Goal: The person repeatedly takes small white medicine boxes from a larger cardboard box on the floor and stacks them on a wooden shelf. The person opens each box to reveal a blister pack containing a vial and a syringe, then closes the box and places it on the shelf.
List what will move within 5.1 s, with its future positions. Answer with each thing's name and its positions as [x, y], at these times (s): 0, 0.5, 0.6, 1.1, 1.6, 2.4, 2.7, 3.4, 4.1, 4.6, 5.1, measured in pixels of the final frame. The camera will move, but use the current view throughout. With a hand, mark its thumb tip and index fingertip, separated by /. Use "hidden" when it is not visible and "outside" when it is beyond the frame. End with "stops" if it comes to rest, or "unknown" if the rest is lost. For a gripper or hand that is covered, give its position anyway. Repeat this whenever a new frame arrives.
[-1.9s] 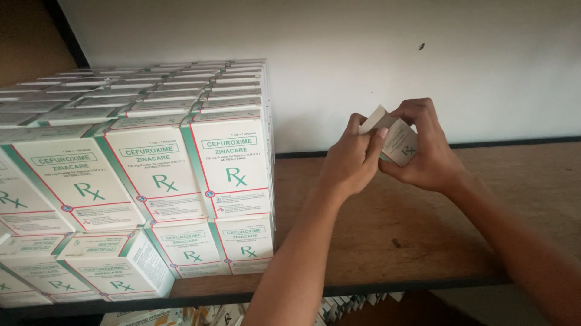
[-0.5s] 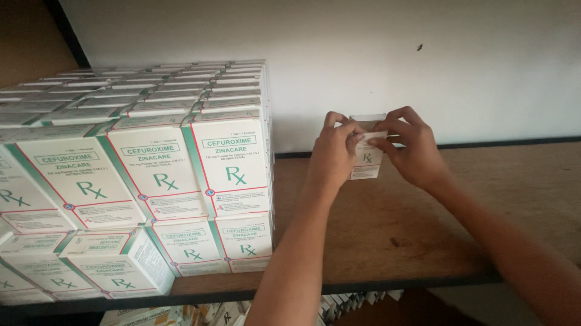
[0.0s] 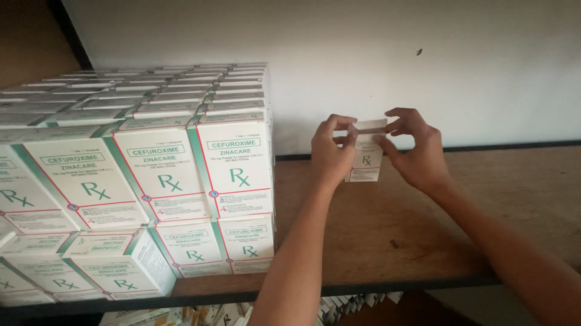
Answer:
white and green medicine box: [367, 155] [367, 156] [367, 156] [368, 157] [369, 158] [370, 158] [372, 160] [383, 153] [387, 146] [385, 146] [380, 144]
left hand: [355, 132]/[355, 123] [360, 133]/[358, 132] [360, 132]/[358, 130] [362, 129]/[362, 127] [359, 131]/[361, 129] [367, 135]/[370, 127] [369, 139]/[371, 137] [378, 139]/[377, 140] [374, 136]/[387, 122] [375, 143]/[375, 134] [373, 142]/[374, 137]
right hand: [377, 141]/[388, 119] [383, 132]/[387, 121] [383, 133]/[385, 126] [382, 131]/[385, 126] [382, 130]/[384, 127] [383, 136]/[383, 128] [383, 137]/[382, 133] [366, 166]/[391, 123] [373, 160]/[390, 121] [368, 159]/[387, 118] [365, 156]/[386, 113]

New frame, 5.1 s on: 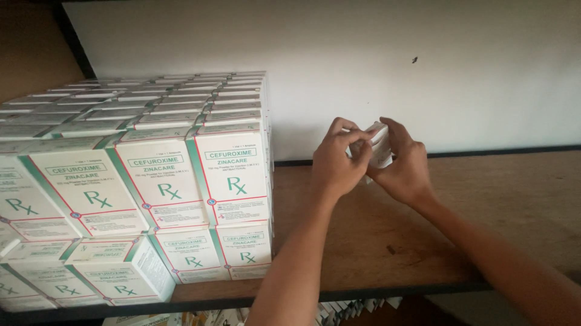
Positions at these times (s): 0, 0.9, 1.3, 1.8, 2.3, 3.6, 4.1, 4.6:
white and green medicine box: [378, 149] [350, 147] [292, 139] [289, 140] [289, 144] [301, 158] stops
left hand: [370, 147]/[371, 142] [342, 159]/[337, 136] [314, 147]/[302, 131] [316, 175]/[287, 139] [323, 180]/[298, 137] outside outside outside
right hand: [363, 161]/[383, 119] [342, 166]/[348, 134] [299, 165]/[309, 127] [295, 160]/[304, 125] [317, 170]/[320, 122] outside outside outside

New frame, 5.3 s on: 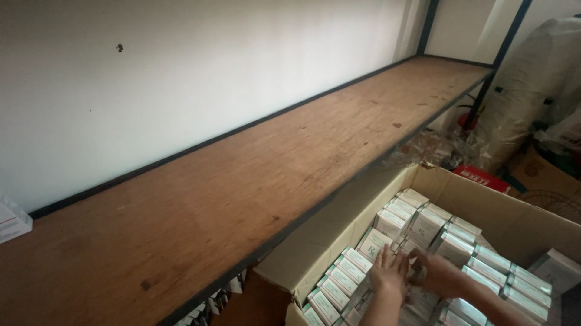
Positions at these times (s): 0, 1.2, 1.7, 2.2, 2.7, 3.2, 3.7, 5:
white and green medicine box: [411, 270] [442, 252] [364, 189] [153, 135] [153, 168] [165, 169] [178, 144] [192, 171]
left hand: [403, 297]/[405, 258] [427, 273]/[419, 256] [327, 236]/[325, 187] [153, 154]/[131, 104] [111, 145]/[128, 138] [161, 166]/[156, 149] [140, 152]/[164, 154] [152, 178]/[154, 163]
right hand: [409, 282]/[408, 261] [435, 267]/[433, 229] [379, 203]/[372, 183] [167, 139]/[159, 130] [146, 184]/[147, 148] [177, 197]/[159, 150] [182, 159]/[181, 136] [187, 160]/[189, 156]

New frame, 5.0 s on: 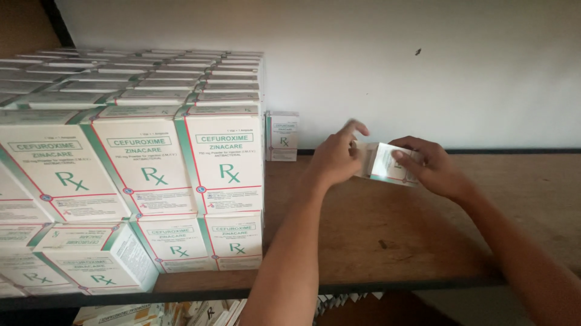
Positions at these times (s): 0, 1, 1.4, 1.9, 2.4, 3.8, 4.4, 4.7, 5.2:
white and green medicine box: [394, 165] [401, 155] [412, 144] [422, 146] [418, 170] [418, 152] stops
folded paper leaflet: hidden hidden [374, 145] [361, 143] [367, 142] [359, 183] [353, 176] stops
blister tray with vial and ampoule: hidden hidden hidden [359, 157] [365, 156] [400, 126] [386, 127] [386, 122] [385, 119]
left hand: [361, 156]/[367, 146] [383, 163]/[376, 148] [371, 148]/[362, 150] [344, 136]/[340, 141] [345, 140]/[350, 149] [366, 159]/[370, 163] [380, 139]/[381, 136] [375, 143]/[378, 134] [374, 141]/[375, 137]
right hand: [394, 155]/[390, 152] [406, 144]/[404, 145] [410, 136]/[410, 141] [417, 139]/[422, 140] [401, 158]/[404, 152] [399, 148]/[421, 126] [394, 142]/[407, 136] [392, 136]/[400, 132] [391, 133]/[395, 130]

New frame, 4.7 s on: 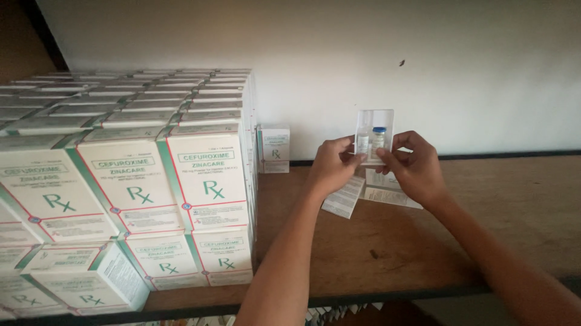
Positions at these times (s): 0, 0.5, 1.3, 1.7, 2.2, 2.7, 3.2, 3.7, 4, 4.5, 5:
folded paper leaflet: [343, 197] [343, 197] [343, 197] [343, 197] [343, 197] [338, 192] [366, 147] [383, 142] stops
blister tray with vial and ampoule: [374, 137] [373, 134] [373, 134] [374, 134] [359, 125] [339, 115] [329, 111] [358, 125] [353, 134] [359, 139] [358, 137]
left hand: [364, 158]/[366, 149] [363, 156]/[365, 152] [363, 156]/[362, 150] [363, 156]/[362, 145] [354, 147]/[351, 135] [339, 134]/[330, 124] [336, 130]/[324, 123] [358, 149]/[349, 137] [360, 147]/[354, 134] [361, 157]/[361, 150] [365, 156]/[357, 138]
right hand: [380, 152]/[388, 147] [379, 148]/[383, 145] [374, 152]/[381, 145] [373, 151]/[382, 144] [372, 162]/[383, 152] [356, 201]/[330, 171] [373, 163]/[372, 145] [387, 140]/[385, 138] [394, 139]/[381, 140] [379, 171]/[391, 127] [397, 152]/[393, 127]

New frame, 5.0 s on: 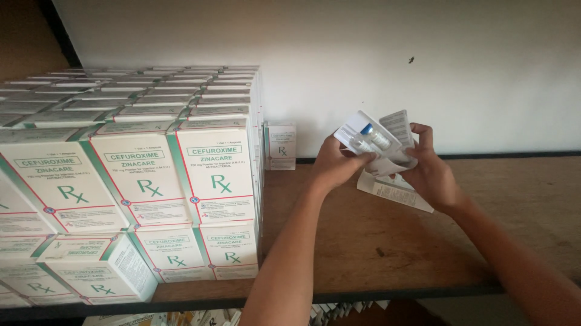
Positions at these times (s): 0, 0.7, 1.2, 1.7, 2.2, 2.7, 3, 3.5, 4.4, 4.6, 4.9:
white and green medicine box: [393, 191] [393, 191] [393, 191] [393, 191] [383, 176] [383, 170] [383, 158] [388, 152] [397, 151] [401, 152] [400, 158]
folded paper leaflet: [396, 141] [388, 150] [387, 145] [372, 141] [353, 131] [374, 132] [359, 126] [357, 133] hidden hidden hidden
blister tray with vial and ampoule: [367, 138] [365, 133] [366, 133] [354, 135] [348, 141] [364, 142] [352, 137] [346, 135] hidden hidden hidden
left hand: [374, 158]/[365, 140] [383, 168]/[360, 120] [358, 129]/[371, 138] [369, 146]/[360, 139] [351, 133]/[346, 133] [368, 134]/[361, 127] [357, 129]/[344, 125] [354, 135]/[343, 128] [372, 141]/[376, 157] [385, 148]/[390, 154] [383, 135]/[381, 124]
right hand: [407, 153]/[403, 128] [393, 166]/[401, 141] [397, 152]/[406, 133] [379, 166]/[411, 131] [376, 188]/[377, 170] [376, 175]/[374, 157] [377, 174]/[378, 160] [377, 179]/[368, 162] [379, 172]/[394, 143] [378, 170]/[398, 136] [369, 172]/[405, 125]

